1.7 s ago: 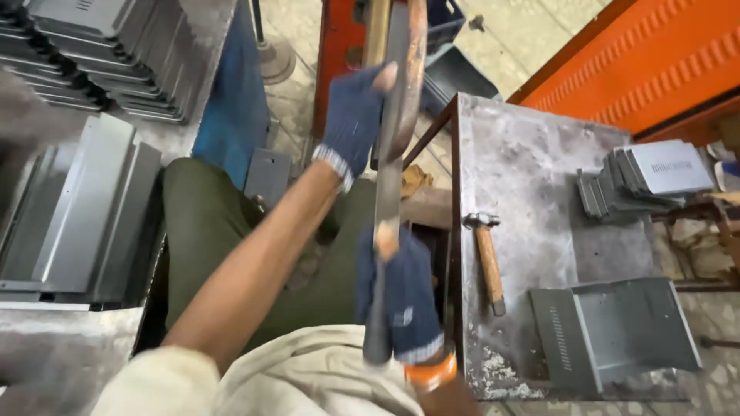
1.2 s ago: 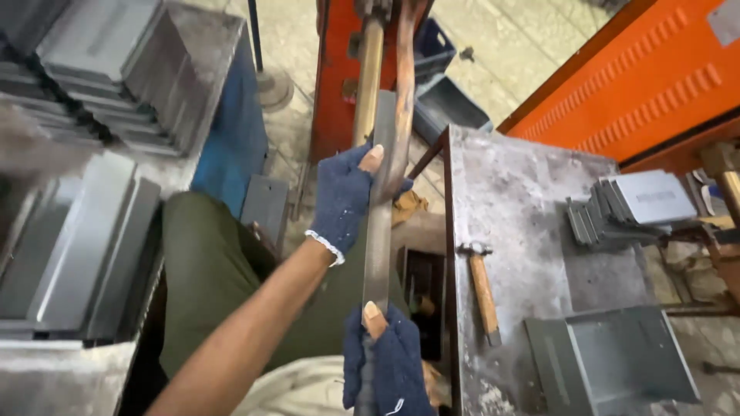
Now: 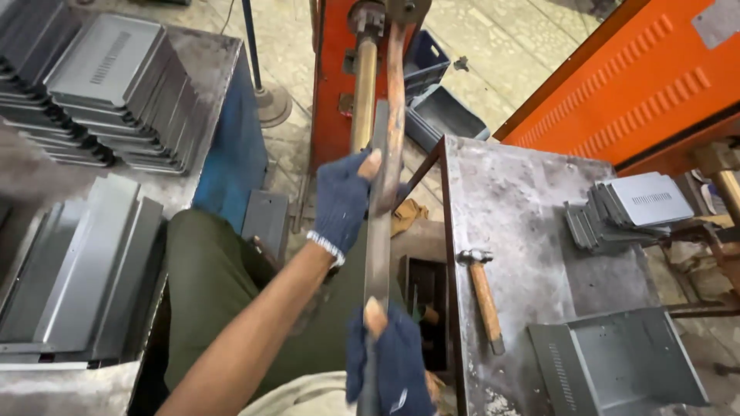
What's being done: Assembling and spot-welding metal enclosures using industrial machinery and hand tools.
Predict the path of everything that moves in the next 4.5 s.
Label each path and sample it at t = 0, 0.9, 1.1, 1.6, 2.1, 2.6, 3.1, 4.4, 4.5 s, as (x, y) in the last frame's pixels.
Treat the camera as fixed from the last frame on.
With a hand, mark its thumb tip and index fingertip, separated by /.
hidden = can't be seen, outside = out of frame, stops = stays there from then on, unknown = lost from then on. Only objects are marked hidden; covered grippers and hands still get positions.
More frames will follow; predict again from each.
flat metal file with black handle: (377, 260) (375, 237) (380, 256) (382, 262) (406, 226) (412, 248) (459, 256) (424, 225) (424, 225)
gray sheet-metal enclosure body: (90, 263) (90, 263) (90, 263) (90, 263) (90, 263) (90, 263) (90, 263) outside outside
left hand: (374, 159)/(374, 177) (375, 118)/(378, 145) (376, 154)/(378, 165) (379, 167)/(378, 184) (340, 140)/(381, 162) (381, 226)/(370, 187) (317, 213)/(322, 204) (74, 300)/(35, 273) (53, 306)/(19, 262)
right hand: (377, 305)/(355, 331) (375, 255)/(358, 287) (375, 306)/(358, 341) (373, 306)/(360, 339) (406, 259)/(388, 288) (403, 281)/(388, 296) (448, 293)/(450, 291) (108, 296)/(57, 255) (61, 301)/outside

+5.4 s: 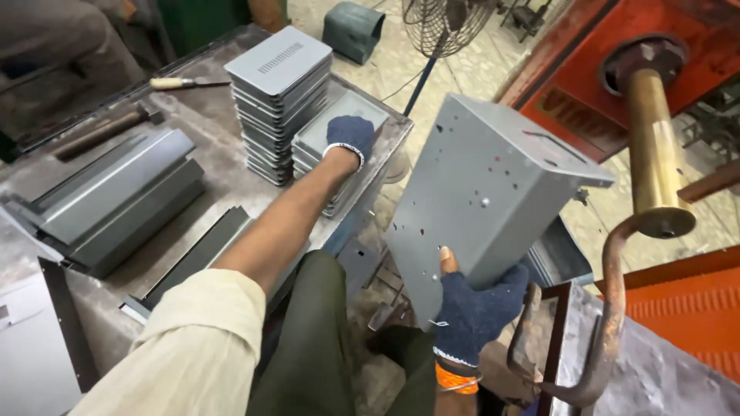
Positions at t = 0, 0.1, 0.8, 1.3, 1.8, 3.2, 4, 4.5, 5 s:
gray sheet-metal enclosure body: (486, 202) (496, 192) (709, 387) (610, 368) (625, 403) (611, 388) (608, 358) (600, 349) (597, 349)
gray vented end panel: (338, 127) (334, 126) (378, 299) (384, 272) (438, 317) (456, 316) (463, 288) (465, 293) (467, 296)
left hand: (380, 126)/(361, 135) (373, 143)/(361, 139) (406, 304)/(413, 280) (419, 319)/(428, 294) (446, 301)/(448, 325) (481, 301)/(478, 309) (492, 345)/(467, 280) (516, 404)/(473, 286) (505, 408)/(464, 285)
right hand: (447, 254)/(493, 259) (446, 251)/(503, 246) outside/(708, 393) (617, 400)/(583, 373) (563, 393)/(561, 390) (564, 390)/(558, 383) (566, 371)/(565, 359) (553, 364)/(552, 359) (560, 363)/(555, 358)

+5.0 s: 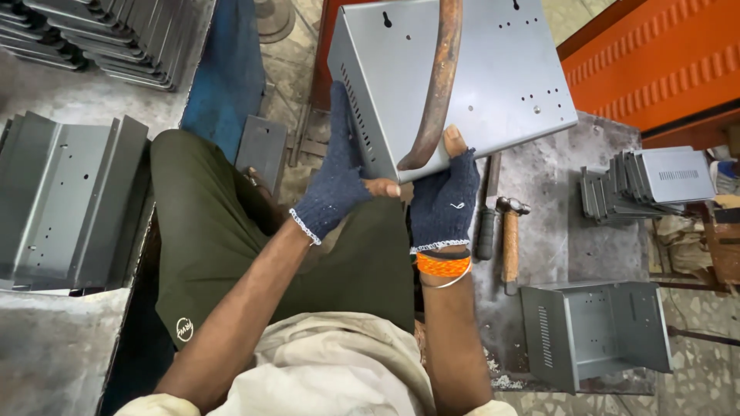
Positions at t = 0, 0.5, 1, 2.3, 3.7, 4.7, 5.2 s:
gray sheet-metal enclosure body: (459, 83) (458, 80) (445, 73) (458, 75) (435, 104) (445, 105) (440, 100)
gray vented end panel: (356, 104) (356, 104) (348, 101) (353, 97) (330, 133) (242, 131) (243, 130)
left hand: (406, 194)/(338, 87) (401, 192)/(336, 86) (401, 192)/(326, 80) (396, 184)/(331, 72) (362, 194)/(303, 109) (175, 141)/(260, 92) (181, 133)/(262, 104)
right hand: (454, 132)/(453, 130) (453, 133)/(453, 128) (425, 167)/(435, 135) (429, 156)/(437, 124) (429, 157)/(434, 142) (437, 160)/(437, 150) (434, 158)/(428, 150)

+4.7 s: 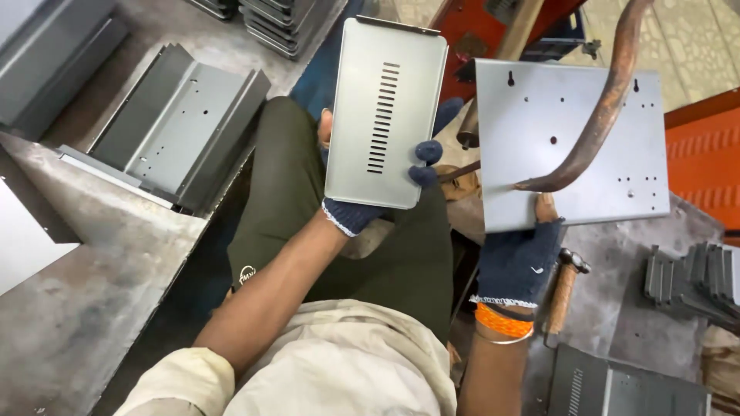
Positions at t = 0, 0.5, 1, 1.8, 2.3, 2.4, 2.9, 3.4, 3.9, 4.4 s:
gray sheet-metal enclosure body: (572, 144) (572, 138) (589, 136) (577, 143) (563, 138) (562, 139) (571, 136) stops
gray vented end panel: (385, 116) (387, 116) (404, 122) (454, 146) (451, 135) (453, 135) (470, 129) stops
left hand: (327, 108)/(413, 87) (331, 103)/(415, 98) (351, 111)/(442, 85) (458, 117)/(459, 147) (466, 106)/(460, 140) (461, 127)/(449, 121) (489, 227)/(457, 111) (487, 211)/(454, 106) (495, 210)/(456, 100) (487, 209)/(459, 102)
right hand: (549, 193)/(545, 184) (549, 190)/(538, 181) (552, 197)/(543, 174) (537, 188)/(540, 169) (545, 188)/(543, 176) (545, 187)/(543, 175) (558, 177)/(555, 168) (552, 174)/(550, 170) (549, 176)/(543, 170) (510, 196)/(540, 167)

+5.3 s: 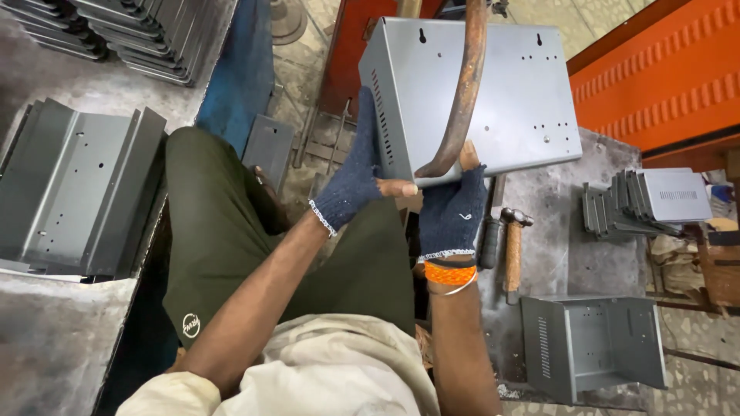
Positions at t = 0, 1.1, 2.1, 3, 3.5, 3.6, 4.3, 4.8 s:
gray sheet-metal enclosure body: (480, 99) (477, 120) (432, 58) (464, 84) (483, 97) (483, 94) (481, 77) (473, 60)
gray vented end panel: (383, 110) (411, 195) (353, 120) (409, 171) (430, 185) (428, 184) (440, 174) (457, 170)
left hand: (423, 189)/(370, 89) (373, 122)/(388, 90) (315, 27)/(338, 1) (364, 92)/(386, 60) (392, 109)/(418, 106) (389, 118)/(413, 106) (398, 113)/(410, 86) (422, 145)/(406, 95)
right hand: (439, 170)/(458, 146) (505, 166)/(502, 155) (442, 132)/(445, 109) (498, 140)/(495, 124) (518, 152)/(517, 136) (516, 151)/(517, 137) (526, 135)/(521, 125) (527, 107)/(520, 101)

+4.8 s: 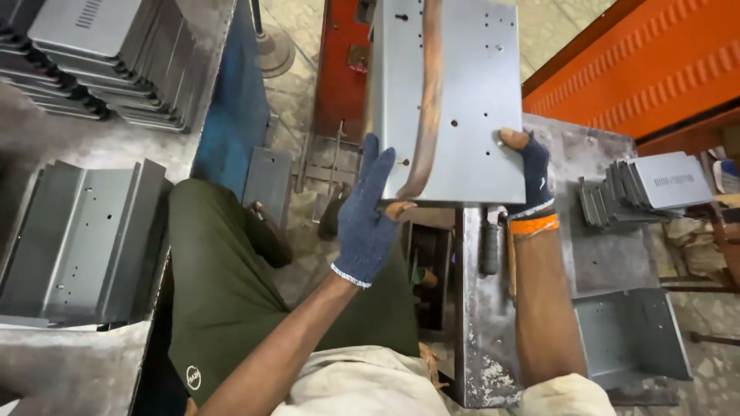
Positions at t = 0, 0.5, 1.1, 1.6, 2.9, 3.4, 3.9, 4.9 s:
gray sheet-metal enclosure body: (451, 102) (440, 96) (405, 101) (392, 103) (491, 166) (494, 166) (492, 156) (485, 170)
gray vented end panel: (451, 205) (428, 200) (384, 204) (358, 196) (387, 182) (384, 181) (388, 163) (387, 179)
left hand: (413, 193)/(392, 151) (388, 194)/(357, 139) (344, 186)/(323, 135) (315, 173)/(300, 137) (406, 199)/(393, 131) (407, 200)/(392, 142) (414, 175)/(400, 112) (377, 122)/(402, 125)
right hand: (510, 133)/(503, 126) (493, 131)/(485, 123) (454, 143)/(449, 125) (433, 159)/(443, 142) (451, 155)/(470, 170) (445, 152)/(459, 164) (467, 115)/(464, 134) (452, 147)/(454, 149)

